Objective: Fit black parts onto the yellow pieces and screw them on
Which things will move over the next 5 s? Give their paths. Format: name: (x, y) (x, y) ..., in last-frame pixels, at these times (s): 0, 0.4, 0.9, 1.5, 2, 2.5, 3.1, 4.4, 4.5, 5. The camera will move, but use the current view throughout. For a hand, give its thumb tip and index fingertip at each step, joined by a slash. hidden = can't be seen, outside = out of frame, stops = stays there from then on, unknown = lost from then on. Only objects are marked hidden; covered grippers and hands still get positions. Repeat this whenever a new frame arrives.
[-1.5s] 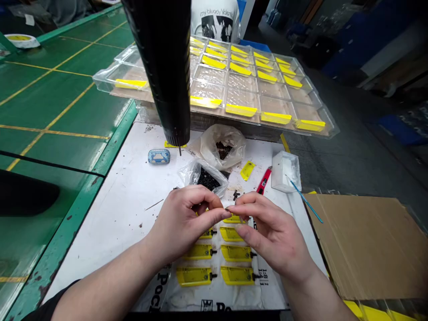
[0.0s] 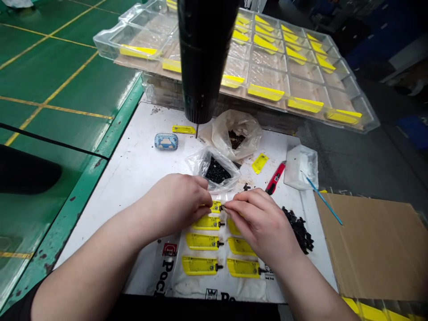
left hand: (207, 208)/(203, 214) (203, 205)/(199, 211) (204, 207)/(199, 206) (204, 207)/(198, 206) (203, 205)/(199, 206) (205, 207)/(199, 207) (217, 221)/(213, 215) (218, 221)/(211, 216) (217, 221)/(209, 217) (216, 220)/(207, 219)
right hand: (230, 209)/(225, 205) (222, 209)/(218, 208) (222, 208)/(218, 208) (222, 209)/(218, 209) (222, 208)/(218, 207) (229, 207)/(224, 205) (229, 206)/(226, 204) (225, 209)/(222, 210) (227, 212)/(220, 210) (248, 194)/(244, 192)

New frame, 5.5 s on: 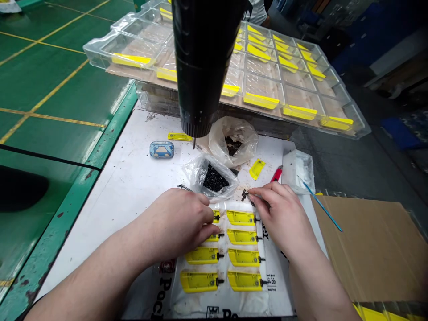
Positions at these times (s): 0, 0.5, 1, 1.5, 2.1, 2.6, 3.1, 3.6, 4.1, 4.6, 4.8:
left hand: (217, 226)/(200, 232) (226, 232)/(216, 234) (225, 207)/(226, 208) (223, 203)/(220, 205) (224, 206)/(221, 206) (225, 206)/(221, 206) (225, 206)/(220, 207) (226, 206)/(221, 206) stops
right hand: (251, 195)/(248, 194) (251, 196)/(249, 195) (249, 198)/(247, 196) (246, 198)/(246, 196) (246, 199)/(244, 198) (260, 198)/(255, 196) (258, 199)/(256, 197) (251, 198)/(248, 198) stops

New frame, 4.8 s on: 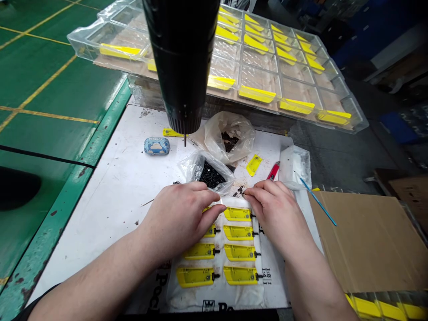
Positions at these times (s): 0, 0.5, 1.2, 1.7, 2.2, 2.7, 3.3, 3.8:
small black part: (243, 193) (239, 211) (236, 212) (234, 215) (222, 218) (212, 232) stops
left hand: (222, 206)/(219, 205) (232, 215)/(232, 204) (237, 211)/(229, 221) (244, 209)/(230, 221) (219, 187)/(219, 187) (204, 251)/(204, 246) (207, 243)/(203, 240) (206, 243)/(201, 241)
right hand: (247, 195)/(244, 194) (242, 214)/(240, 215) (242, 221)/(241, 211) (246, 224)/(237, 213) (232, 221)/(225, 218) (218, 233)/(216, 237) stops

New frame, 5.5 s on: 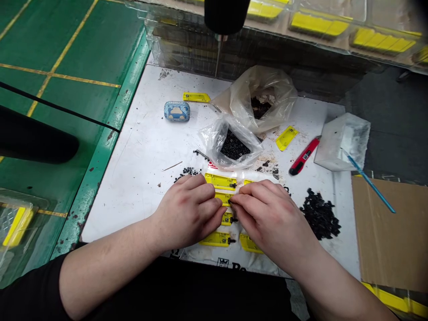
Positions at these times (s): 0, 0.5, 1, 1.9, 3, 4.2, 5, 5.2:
left hand: (226, 209)/(217, 210) (226, 209)/(221, 208) (228, 211)/(220, 209) (228, 211)/(221, 209) (228, 214)/(229, 204) (229, 213)/(228, 206) stops
right hand: (235, 203)/(231, 202) (239, 202)/(235, 200) (236, 203)/(232, 204) (236, 202)/(232, 205) (241, 202)/(239, 203) (240, 215)/(229, 209) (265, 168)/(259, 167) (266, 168)/(261, 169)

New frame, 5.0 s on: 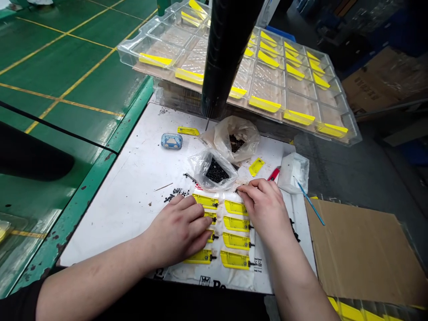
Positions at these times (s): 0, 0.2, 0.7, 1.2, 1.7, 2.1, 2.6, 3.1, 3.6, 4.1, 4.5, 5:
small black part: (237, 190) (237, 190) (237, 191) (256, 190) (249, 214) (225, 267) (217, 268) (204, 263) (194, 262) (219, 253) (220, 266) (218, 267)
left hand: (212, 231)/(210, 225) (212, 230)/(210, 224) (211, 230)/(211, 224) (209, 227)/(211, 222) (206, 233)/(210, 232) (218, 277)/(226, 264) (223, 281)/(221, 269) (184, 201)/(219, 213) (190, 216)/(225, 218) (225, 256)/(218, 268) (229, 272)/(226, 283) (226, 283)/(222, 281)
right hand: (242, 191)/(238, 190) (242, 191)/(239, 191) (242, 191)/(238, 191) (257, 192)/(255, 191) (249, 221)/(250, 218) (237, 264)/(231, 268) (231, 267)/(221, 271) (214, 269)/(208, 268) (205, 262)/(194, 265) (228, 258)/(222, 259) (226, 269)/(222, 271) (226, 278)/(218, 264)

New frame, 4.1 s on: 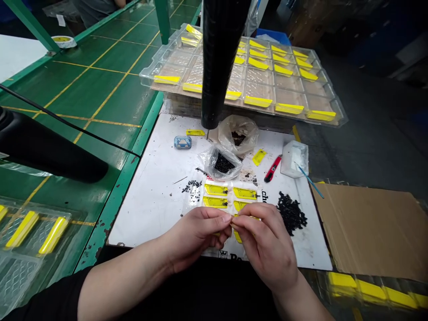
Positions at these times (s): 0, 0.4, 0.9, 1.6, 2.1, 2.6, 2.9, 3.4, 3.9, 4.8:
red utility knife: (273, 169) (273, 169) (273, 169) (273, 169) (273, 169) (274, 163) (269, 163) (274, 168) (272, 171) (262, 184)
small black part: (231, 220) (233, 228) (232, 228) (235, 243) (230, 215) (244, 166) (242, 176) (240, 176) (238, 175) (237, 175)
left hand: (236, 218)/(232, 233) (240, 225)/(240, 241) (238, 233)/(236, 240) (239, 257)/(240, 242) (230, 223)/(227, 215) (243, 172)/(245, 166) (240, 180)/(241, 175) (239, 180)/(237, 173) stops
right hand: (240, 225)/(234, 222) (239, 232)/(235, 230) (239, 238)/(231, 223) (249, 246)/(238, 241) (256, 204)/(249, 189) (263, 174)/(264, 178) (268, 175)/(268, 177) (274, 174)/(277, 174) (276, 172)/(261, 166) (253, 192)/(248, 177)

